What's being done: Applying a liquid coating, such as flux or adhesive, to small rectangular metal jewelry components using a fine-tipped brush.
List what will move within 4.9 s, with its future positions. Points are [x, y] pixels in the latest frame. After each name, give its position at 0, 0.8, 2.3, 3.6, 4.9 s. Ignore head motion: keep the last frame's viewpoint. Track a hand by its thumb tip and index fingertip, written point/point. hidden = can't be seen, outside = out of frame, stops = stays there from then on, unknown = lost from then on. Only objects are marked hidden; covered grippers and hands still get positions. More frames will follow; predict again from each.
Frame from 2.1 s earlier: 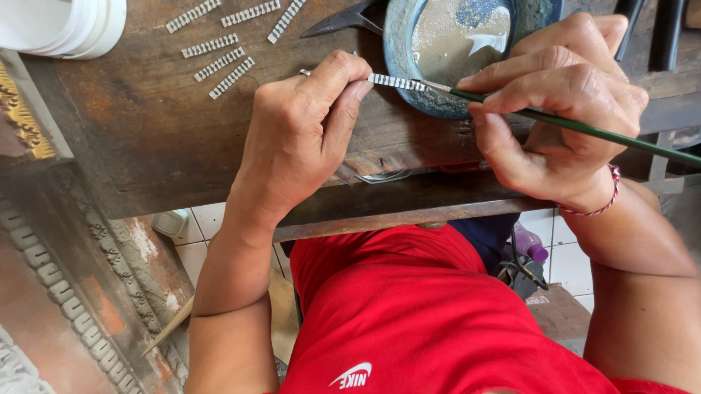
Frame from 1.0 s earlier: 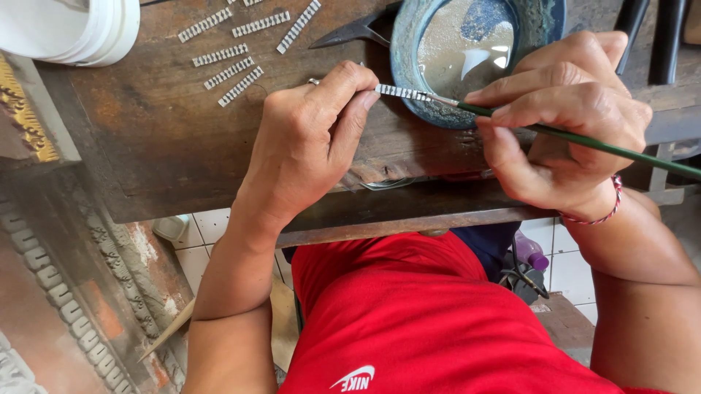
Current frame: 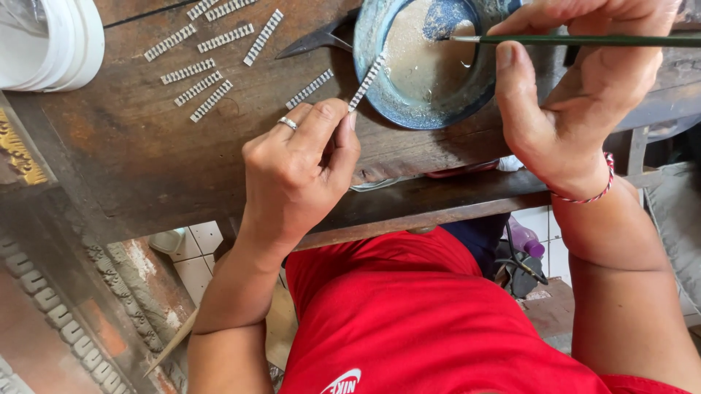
green fine-tipped brush: [597, 41] [577, 39] [507, 162] [501, 164] [496, 168]
right hand: [506, 34]/[567, 11] [501, 32]/[554, 7] [429, 123]/[434, 132] [428, 132]/[432, 131] [430, 137]/[434, 138]

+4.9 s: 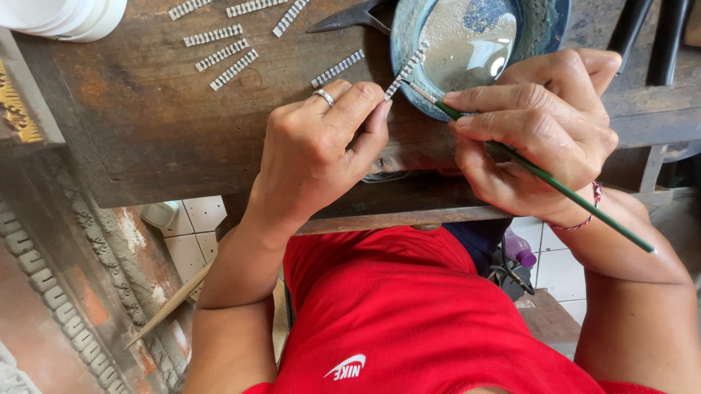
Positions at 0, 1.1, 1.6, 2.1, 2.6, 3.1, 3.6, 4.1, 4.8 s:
green fine-tipped brush: [529, 165] [532, 168] [533, 170] [642, 68] [639, 25] [630, 27] [631, 30] [636, 27] [637, 29]
left hand: [374, 96]/[376, 107] [374, 94]/[376, 106] [374, 96]/[376, 107] [379, 94]/[380, 106] [391, 105]/[393, 105] [390, 102]/[390, 105] stops
right hand: [464, 128]/[467, 130] [464, 124]/[464, 126] [464, 124]/[464, 129] [577, 45]/[683, 37] [571, 22]/[631, 11] [561, 21]/[622, 11] [554, 26]/[617, 15] [553, 23]/[611, 11] [559, 24]/[625, 9]

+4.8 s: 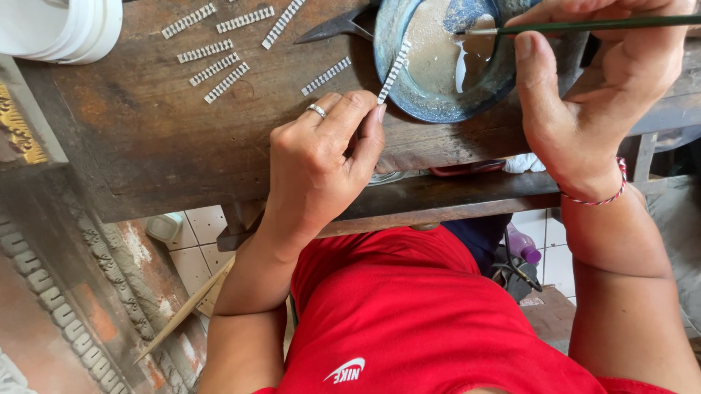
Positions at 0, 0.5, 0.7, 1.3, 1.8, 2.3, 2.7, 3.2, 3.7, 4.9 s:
green fine-tipped brush: [605, 24] [525, 170] [508, 176] [496, 179] stops
right hand: [532, 23]/[591, 6] [456, 122]/[468, 133] [448, 129]/[459, 136] [439, 142]/[443, 140] [440, 147]/[440, 139] [442, 151]/[438, 138] stops

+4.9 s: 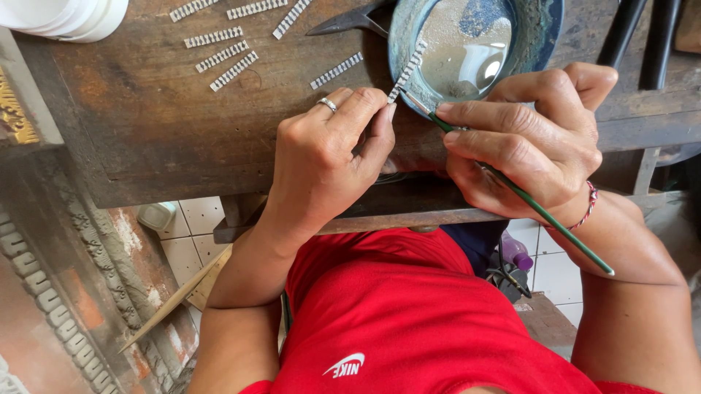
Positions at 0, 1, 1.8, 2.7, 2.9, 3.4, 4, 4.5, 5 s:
green fine-tipped brush: [507, 182] [508, 181] [544, 174] [634, 35] [628, 37] [574, 130] [565, 139] stops
right hand: [461, 148]/[451, 136] [460, 145]/[453, 136] [477, 133]/[484, 139] [549, 34]/[605, 15] [545, 32]/[607, 16] [498, 98]/[512, 106] [477, 102]/[488, 113] [474, 103]/[481, 117] [475, 103]/[483, 117]

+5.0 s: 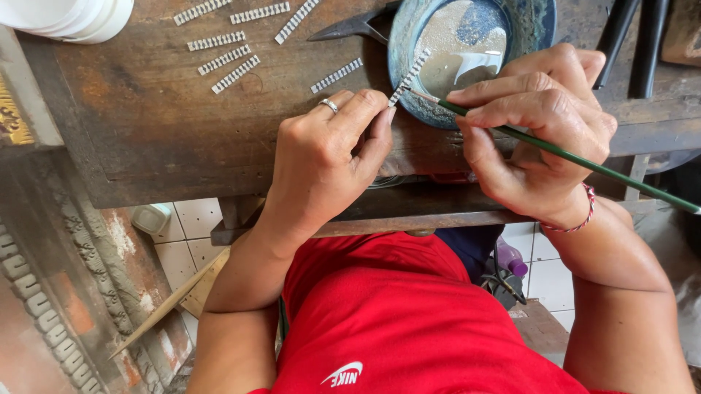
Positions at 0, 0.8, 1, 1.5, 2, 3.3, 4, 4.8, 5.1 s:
green fine-tipped brush: [551, 149] [552, 150] [552, 150] [552, 152] [550, 160] [546, 160] [548, 158] [548, 160] [566, 140]
right hand: [467, 110]/[475, 123] [468, 107]/[477, 121] [468, 107]/[477, 121] [470, 109]/[478, 122] [473, 112]/[475, 128] [470, 110]/[473, 126] [472, 107]/[477, 124] [474, 108]/[476, 124] [491, 110]/[499, 120]

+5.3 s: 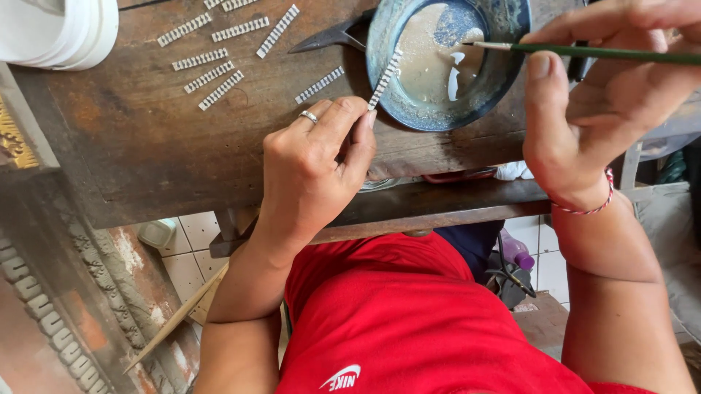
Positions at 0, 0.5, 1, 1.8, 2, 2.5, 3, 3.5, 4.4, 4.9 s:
green fine-tipped brush: [608, 54] [594, 49] [584, 52] [522, 163] [515, 163] [509, 163] [510, 162] [512, 165] stops
right hand: [547, 46]/[622, 35] [511, 41]/[540, 42] [514, 41]/[546, 45] [447, 123]/[454, 138] [444, 118]/[449, 136] [441, 117]/[442, 134] [441, 118]/[440, 136] [440, 129]/[442, 137] stops

